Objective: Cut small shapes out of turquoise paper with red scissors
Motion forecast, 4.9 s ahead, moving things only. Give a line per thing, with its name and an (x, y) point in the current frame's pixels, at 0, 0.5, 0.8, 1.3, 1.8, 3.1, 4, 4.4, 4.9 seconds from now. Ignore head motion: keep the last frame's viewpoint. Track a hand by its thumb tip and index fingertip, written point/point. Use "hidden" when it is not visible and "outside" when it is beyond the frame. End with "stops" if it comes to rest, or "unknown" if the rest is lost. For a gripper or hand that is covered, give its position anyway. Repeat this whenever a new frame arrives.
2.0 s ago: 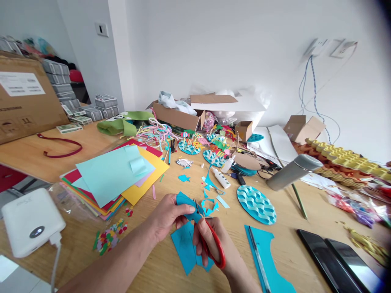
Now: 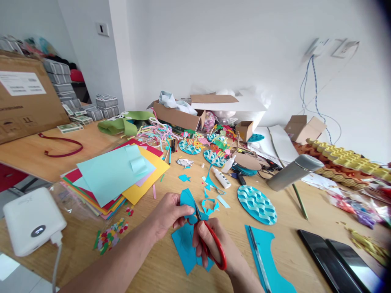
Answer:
right hand: (196, 222)/(194, 249) (198, 221)/(195, 248) (197, 220)/(195, 249) (199, 219)/(196, 248) (198, 220)/(194, 246) (201, 218)/(195, 249) stops

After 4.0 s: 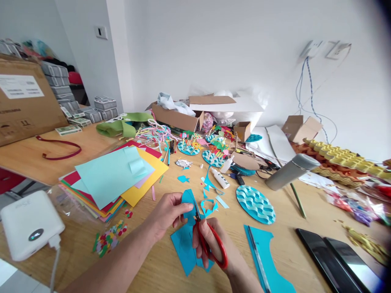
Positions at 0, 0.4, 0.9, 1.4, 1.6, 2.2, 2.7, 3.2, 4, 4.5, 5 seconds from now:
left hand: (195, 205)/(191, 210) (195, 209)/(188, 212) (195, 210)/(186, 216) stops

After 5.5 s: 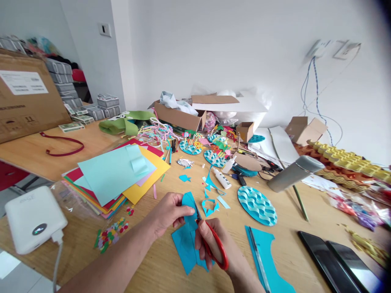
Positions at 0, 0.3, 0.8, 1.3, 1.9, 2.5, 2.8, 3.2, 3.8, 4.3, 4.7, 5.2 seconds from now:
left hand: (195, 210)/(188, 213) (195, 208)/(189, 213) (195, 210)/(188, 214) (195, 208)/(189, 213) (196, 210)/(190, 214) (196, 201)/(189, 213) (182, 182)/(187, 205) (195, 202)/(189, 211) (196, 208)/(190, 213) stops

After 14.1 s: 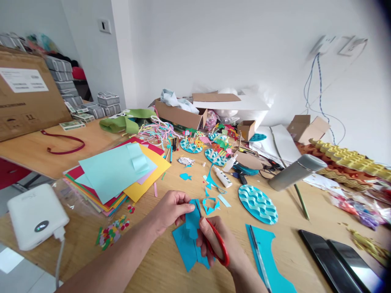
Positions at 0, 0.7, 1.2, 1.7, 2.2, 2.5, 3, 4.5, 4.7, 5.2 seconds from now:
red-handled scissors: (211, 231) (210, 231) (210, 231) (210, 231) (210, 232) (210, 232) (209, 232) (209, 228) (208, 228) (218, 219)
small turquoise paper piece: (192, 218) (192, 218) (191, 219) (192, 219) (190, 221) (190, 221) (190, 221) (185, 213) (184, 213) (189, 210)
left hand: (197, 206)/(191, 210) (198, 205)/(192, 210) (197, 207)/(192, 210) (197, 206)/(192, 209) (196, 208)/(191, 210) (196, 207)/(191, 210) (196, 206)/(191, 208) (195, 204)/(191, 204) (195, 203)/(191, 202) (199, 217)/(198, 216)
right hand: (199, 217)/(199, 247) (196, 216)/(199, 246) (197, 217)/(199, 247) (196, 217)/(199, 247) (196, 219)/(200, 249) (196, 219)/(200, 248) (196, 219)/(198, 248) (196, 213)/(201, 244) (197, 213)/(200, 243) (198, 209)/(201, 224)

